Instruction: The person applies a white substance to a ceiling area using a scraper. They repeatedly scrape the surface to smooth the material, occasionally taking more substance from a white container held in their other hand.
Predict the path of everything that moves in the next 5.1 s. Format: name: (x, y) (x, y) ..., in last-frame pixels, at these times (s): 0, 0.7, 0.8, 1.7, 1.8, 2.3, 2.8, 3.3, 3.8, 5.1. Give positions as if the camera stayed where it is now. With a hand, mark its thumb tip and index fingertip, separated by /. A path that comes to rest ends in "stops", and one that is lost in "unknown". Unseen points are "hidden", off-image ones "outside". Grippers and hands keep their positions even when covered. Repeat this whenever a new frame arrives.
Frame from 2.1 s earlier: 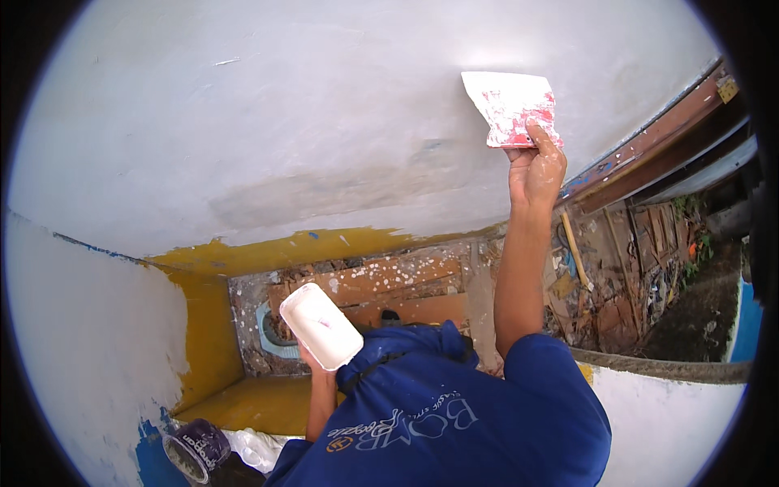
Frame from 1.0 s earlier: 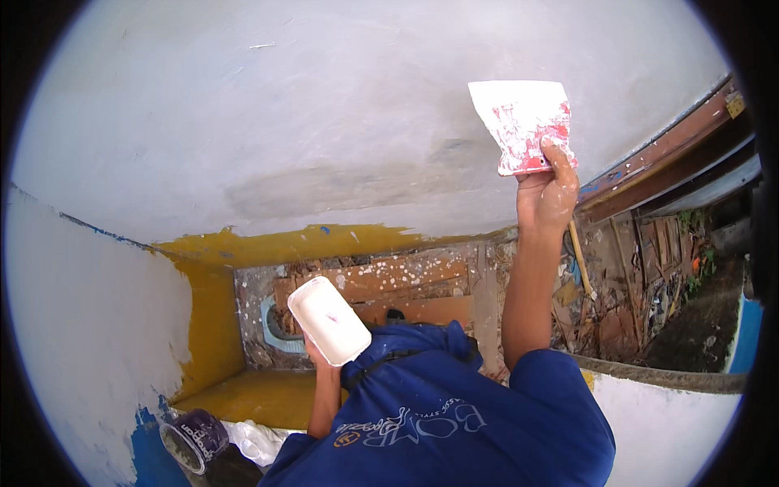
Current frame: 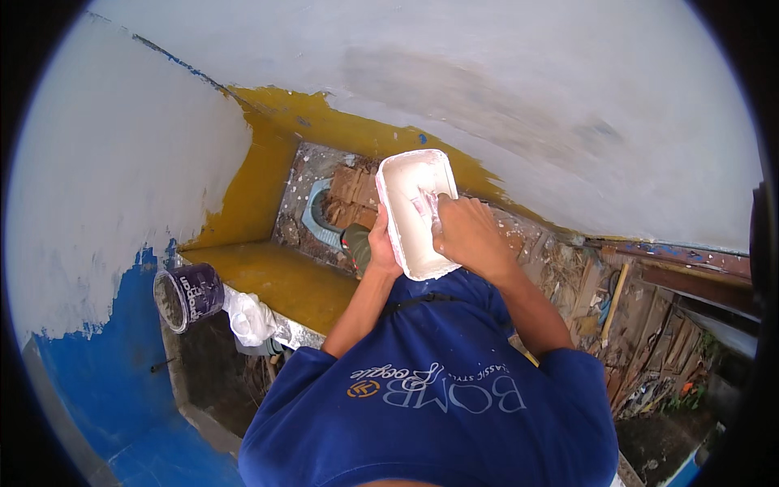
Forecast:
red scraper coated in white putty: (427, 209) (431, 222) (437, 221) (596, 167) (598, 152) (602, 183) (616, 145) (581, 164) (604, 184) (657, 182)
white rectangular plastic container: (417, 214) (425, 216) (428, 215) (432, 205) (434, 204) (430, 214) (418, 213) (419, 216) (419, 220) hidden
left hand: (379, 204)/(413, 191) (388, 206)/(419, 192) (390, 203)/(422, 190) (403, 192)/(428, 185) (403, 190)/(431, 184) (399, 201)/(426, 193) (389, 200)/(416, 189) (391, 204)/(416, 194) (390, 207)/(415, 197) unknown
right hand: (444, 227)/(452, 220) (433, 215)/(438, 209) (445, 212)/(444, 212) (606, 171)/(601, 170) (612, 158)/(605, 158) (611, 197)/(608, 194) (623, 159)/(617, 155) (594, 172)/(587, 170) (610, 200)/(605, 196) (669, 198)/(663, 190)

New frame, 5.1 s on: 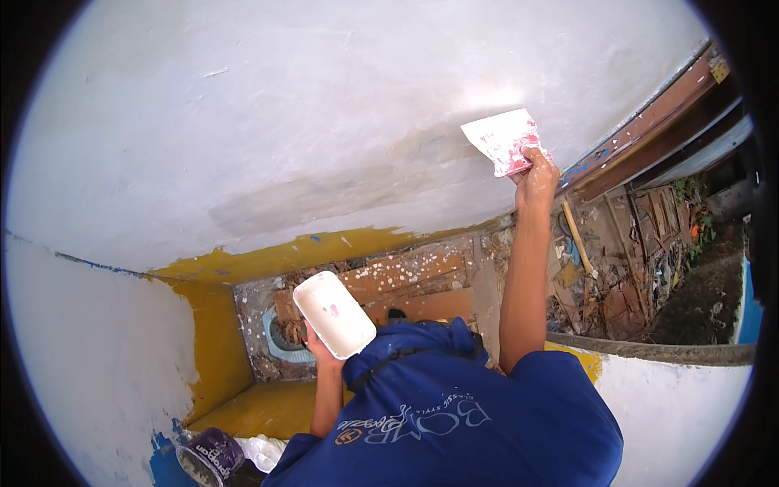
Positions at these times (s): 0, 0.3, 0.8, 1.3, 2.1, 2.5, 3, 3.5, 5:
red scraper coated in white putty: (505, 141) (476, 179) (472, 150) (471, 117) (446, 134) (449, 159) (468, 184) (454, 121) (423, 163)
right hand: (524, 145)/(516, 143) (487, 182)/(485, 182) (483, 162)/(480, 164) (489, 124)/(483, 124) (466, 143)/(460, 141) (464, 160)/(460, 160) (481, 193)/(479, 190) (474, 131)/(469, 127) (426, 186)/(424, 185)

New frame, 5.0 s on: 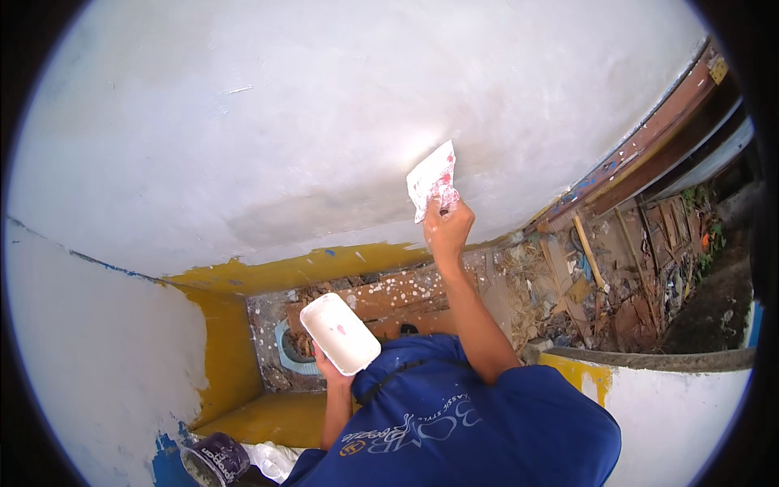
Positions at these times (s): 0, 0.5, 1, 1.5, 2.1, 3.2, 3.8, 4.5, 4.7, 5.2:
red scraper coated in white putty: (433, 179) (478, 124) (519, 168) (424, 187) (462, 195) (461, 176) (448, 203) (436, 209) (431, 179) (439, 187)
right hand: (436, 201)/(434, 200) (503, 128)/(496, 128) (518, 180)/(519, 184) (429, 198)/(427, 208) (479, 199)/(472, 199) (470, 173)/(464, 176) (462, 200)/(458, 199) (447, 214)/(443, 212) (446, 186)/(439, 182) (460, 189)/(454, 187)

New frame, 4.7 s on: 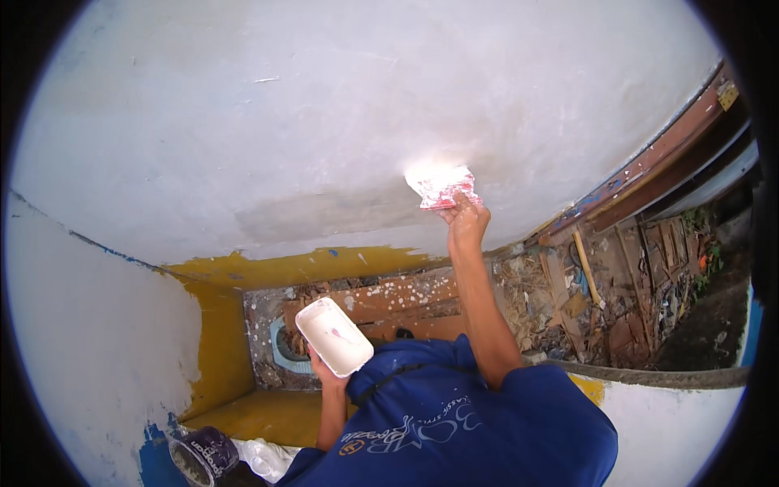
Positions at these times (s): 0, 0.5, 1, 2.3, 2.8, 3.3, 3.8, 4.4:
red scraper coated in white putty: (442, 186) (450, 195) (487, 206) (519, 178) (467, 157) (482, 197) (506, 189) (463, 175)
right hand: (457, 194)/(450, 191) (470, 198)/(464, 196) (504, 216)/(499, 212) (536, 189)/(527, 184) (484, 166)/(477, 164) (496, 195)/(491, 193) (524, 199)/(516, 196) (474, 183)/(468, 185)

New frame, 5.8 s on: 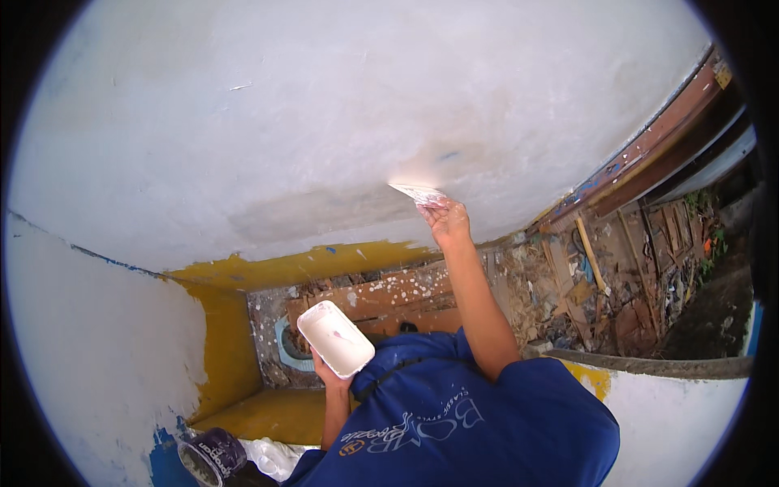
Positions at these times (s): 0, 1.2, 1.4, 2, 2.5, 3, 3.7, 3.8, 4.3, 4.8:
red scraper coated in white putty: (420, 194) (466, 184) (450, 149) (478, 182) (418, 196) (395, 159) (463, 173) (438, 169) (444, 170) (466, 201)
right hand: (442, 198)/(434, 194) (474, 188)/(468, 201) (438, 149)/(436, 167) (478, 190)/(475, 201) (423, 210)/(422, 221) (392, 169)/(393, 190) (458, 188)/(458, 191) (433, 188)/(432, 193) (435, 177)/(434, 188) (466, 214)/(464, 219)

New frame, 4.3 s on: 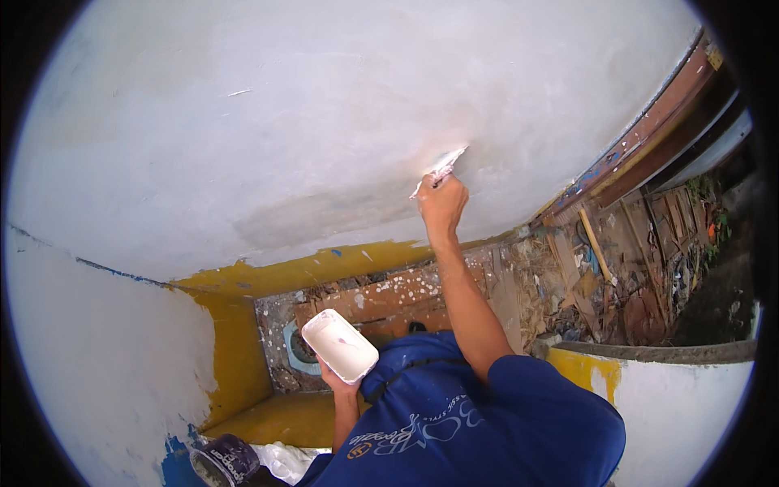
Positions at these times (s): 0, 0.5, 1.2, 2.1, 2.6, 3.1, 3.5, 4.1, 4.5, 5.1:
red scraper coated in white putty: (441, 167) (465, 197) (425, 185) (425, 170) (458, 185) (418, 211) (437, 180) (452, 178) (416, 217) (456, 142)
right hand: (432, 175)/(432, 186) (465, 210)/(464, 215) (423, 201)/(421, 206) (414, 184)/(416, 191) (452, 193)/(450, 202) (420, 226)/(421, 234) (429, 194)/(430, 202) (438, 193)/(439, 194) (423, 225)/(417, 229) (482, 145)/(477, 143)

